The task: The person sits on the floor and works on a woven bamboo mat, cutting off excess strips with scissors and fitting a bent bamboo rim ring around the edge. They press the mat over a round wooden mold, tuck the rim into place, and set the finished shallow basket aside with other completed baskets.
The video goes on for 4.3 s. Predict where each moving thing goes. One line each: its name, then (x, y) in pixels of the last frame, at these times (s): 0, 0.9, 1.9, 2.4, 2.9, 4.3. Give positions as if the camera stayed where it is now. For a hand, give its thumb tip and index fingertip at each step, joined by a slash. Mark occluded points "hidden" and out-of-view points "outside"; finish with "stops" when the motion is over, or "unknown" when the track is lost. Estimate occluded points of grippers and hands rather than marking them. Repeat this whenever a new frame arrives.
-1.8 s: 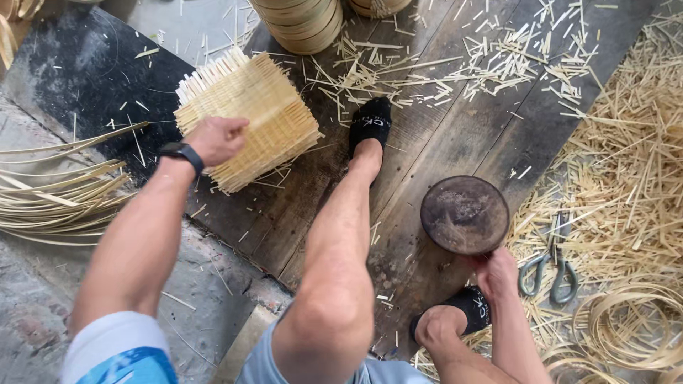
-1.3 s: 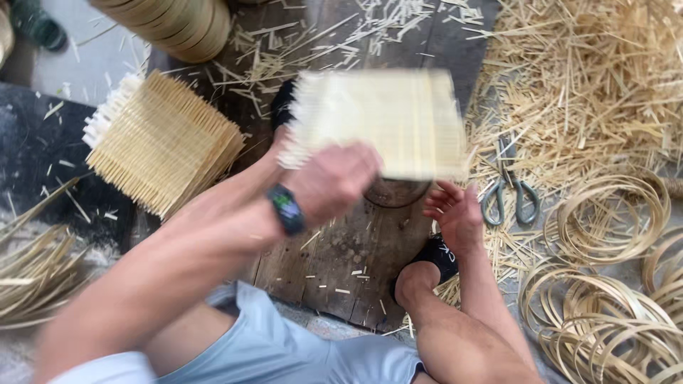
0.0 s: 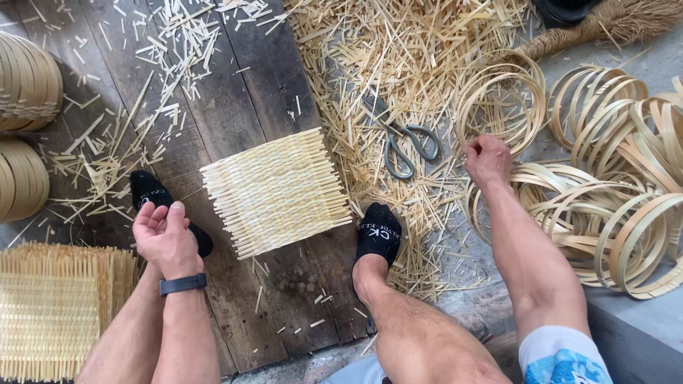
thin bamboo rim ring: hidden (344, 165) (278, 179) (284, 183) (282, 182) (278, 187)
left hand: (178, 205)/(153, 204) (274, 168)/(290, 170) (212, 185)/(217, 183) (242, 192)/(236, 188) (242, 190)/(235, 187) (268, 142)/(271, 140)
right hand: (465, 150)/(471, 150) (414, 136)/(392, 149) (333, 166)/(334, 160) (321, 167)/(324, 160) (320, 165)/(323, 157) (276, 163)/(269, 141)

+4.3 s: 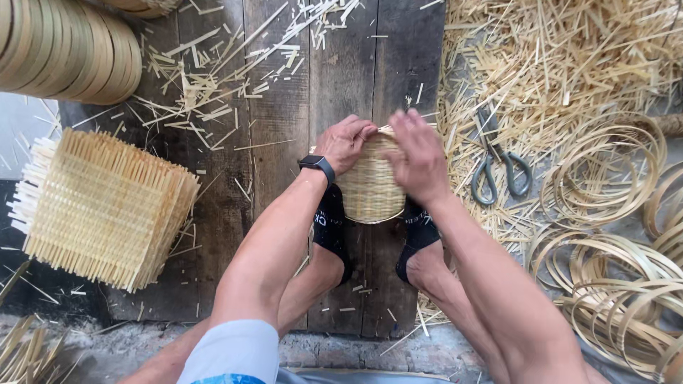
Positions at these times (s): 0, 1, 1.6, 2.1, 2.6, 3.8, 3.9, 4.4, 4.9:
round dark wooden mold: hidden (361, 174) (375, 184) (371, 180) (378, 186) (375, 190) (377, 191) (382, 195) (378, 189)
woven bamboo mat: (370, 178) (366, 179) (378, 182) (373, 182) (380, 188) (375, 189) (378, 190) (382, 194) (377, 191)
thin bamboo rim ring: (370, 176) (361, 175) (374, 185) (370, 182) (377, 188) (374, 190) (376, 191) (381, 195) (378, 190)
large metal scissors: (494, 158) (490, 153) (494, 200) (455, 203) (442, 185) (465, 210) (450, 205) (435, 185) (447, 183)
left hand: (375, 128)/(376, 126) (348, 227)/(357, 211) (386, 206)/(394, 153) (388, 204)/(376, 156) (403, 207)/(390, 162) (395, 216)/(382, 170) (404, 211)/(381, 167) (396, 221)/(395, 172) (386, 230)/(398, 177)
right hand: (381, 153)/(385, 129) (489, 189)/(513, 169) (470, 219)/(479, 228) (438, 210)/(442, 225) (457, 192)/(470, 193) (449, 219)/(468, 223) (444, 218)/(470, 210) (450, 199)/(467, 191) (453, 187)/(466, 182)

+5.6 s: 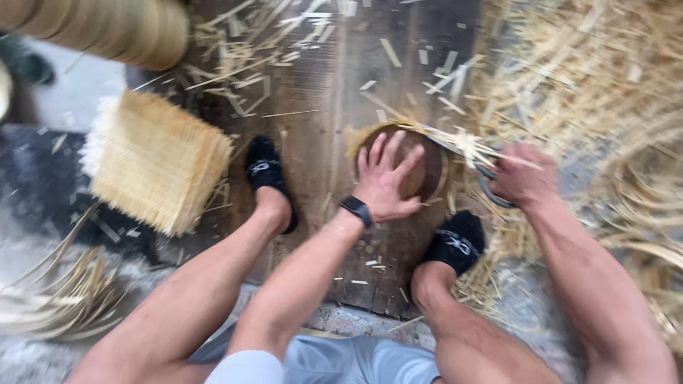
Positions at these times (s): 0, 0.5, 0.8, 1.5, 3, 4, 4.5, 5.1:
round dark wooden mold: (400, 165) (399, 169) (394, 168) (395, 171) (409, 189) (409, 180) (433, 182) (469, 189)
woven bamboo mat: (398, 162) (397, 164) (394, 163) hidden hidden hidden (418, 165) outside
thin bamboo rim ring: (400, 165) (399, 169) (394, 168) (394, 172) (408, 187) (409, 180) (424, 173) outside
large metal scissors: (478, 158) (461, 157) (474, 160) (483, 156) (546, 138) stops
left hand: (415, 204)/(425, 152) (398, 202)/(423, 151) (415, 196)/(401, 137) (391, 204)/(426, 166) (423, 140)/(415, 134) (382, 193)/(385, 193) (393, 171)/(394, 155) (362, 72)/(345, 55)
right hand: (493, 168)/(498, 161) (481, 173)/(502, 153) (480, 167)/(503, 152) (491, 168)/(511, 159) (448, 179)/(451, 182) (433, 201)/(431, 202) (437, 196)/(445, 173) (496, 202)/(474, 183)

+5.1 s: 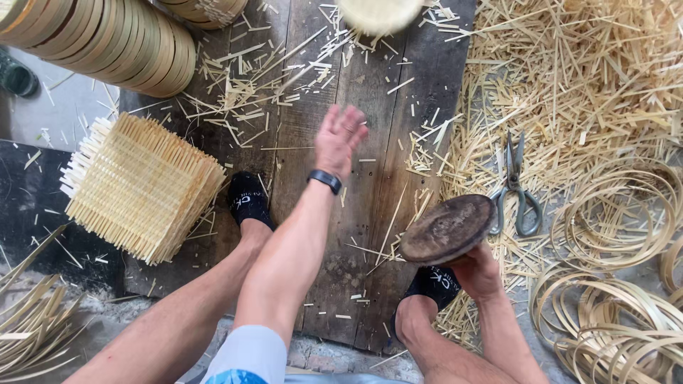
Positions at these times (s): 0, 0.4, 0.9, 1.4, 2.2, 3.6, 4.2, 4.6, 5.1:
round dark wooden mold: (448, 229) (407, 193) (385, 186) hidden hidden hidden hidden hidden hidden
woven bamboo mat: (142, 189) (140, 178) (209, 139) (380, 197) (383, 203) (383, 203) (383, 203) (383, 203) (378, 199)
thin bamboo rim ring: hidden hidden hidden hidden hidden (419, 232) (384, 189) (380, 196) (380, 194)
left hand: (358, 120)/(342, 103) (210, 200)/(160, 157) (228, 178)/(233, 175) (342, 199)/(320, 175) (339, 197)/(317, 166) (364, 180)/(367, 198) (343, 172)/(339, 165) (341, 183)/(336, 174) (341, 188)/(334, 187)
right hand: (472, 242)/(452, 223) (417, 211)/(414, 200) (417, 214)/(415, 218) (419, 208)/(425, 201) (567, 249)/(570, 247) (476, 188)/(473, 218) (432, 195)/(438, 185) (425, 204)/(429, 201) (424, 196)/(428, 188)

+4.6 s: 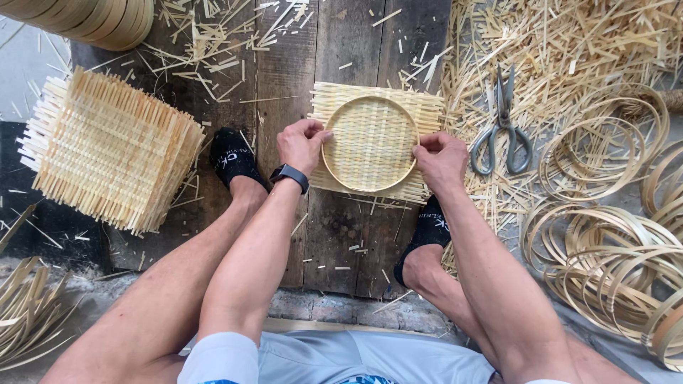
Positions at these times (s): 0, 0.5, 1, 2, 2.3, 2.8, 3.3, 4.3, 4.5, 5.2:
round dark wooden mold: hidden hidden hidden hidden hidden (389, 122) (371, 143) (383, 147) (382, 148) (380, 156)
large metal scissors: (503, 126) (503, 126) (503, 126) (503, 126) (503, 126) (503, 126) (496, 126) (450, 158) (443, 150) (439, 144)
woven bamboo mat: (374, 143) (369, 141) (370, 137) (369, 136) (372, 140) (404, 136) (381, 143) (389, 145) (389, 145) (388, 156)
thin bamboo rim ring: (369, 143) (369, 142) (374, 142) (373, 145) (373, 152) (393, 132) (372, 146) (381, 148) (382, 148) (380, 156)
left hand: (328, 133)/(322, 123) (329, 139)/(321, 138) (333, 137)/(327, 136) (373, 98)/(377, 96) (373, 97)/(372, 101) (382, 156)/(377, 151) (399, 153)/(366, 110) (400, 171)/(387, 126) (398, 172)/(389, 128) (384, 184)/(397, 137)
right hand: (416, 147)/(419, 144) (414, 140)/(417, 132) (416, 138)/(422, 127) (380, 132)/(379, 104) (384, 106)/(383, 116) (550, 173)/(555, 172) (479, 160)/(514, 142) (444, 176)/(470, 166) (464, 159)/(473, 155) (457, 153)/(469, 147)

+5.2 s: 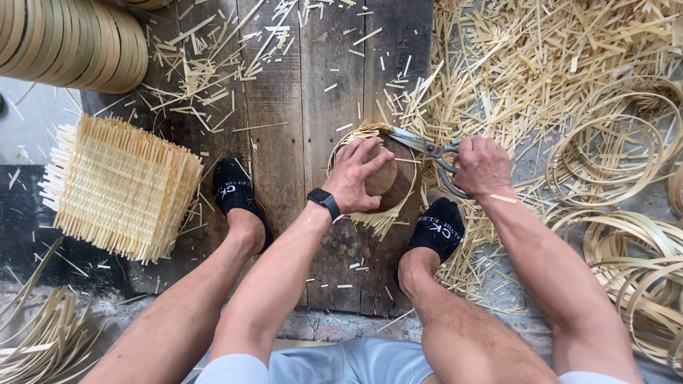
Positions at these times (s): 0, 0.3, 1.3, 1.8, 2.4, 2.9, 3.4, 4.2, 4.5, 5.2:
thin bamboo rim ring: (374, 171) (371, 168) (370, 166) (372, 167) (369, 172) (370, 172) (374, 177) (374, 176) (372, 178) (370, 184)
left hand: (380, 198)/(389, 151) (395, 186)/(368, 137) (390, 171)/(335, 115) (391, 193)/(371, 136) (397, 192)/(368, 137) (373, 208)/(390, 150) (385, 212)/(402, 162) (391, 208)/(396, 160) (387, 214)/(398, 169) (354, 220)/(396, 193)

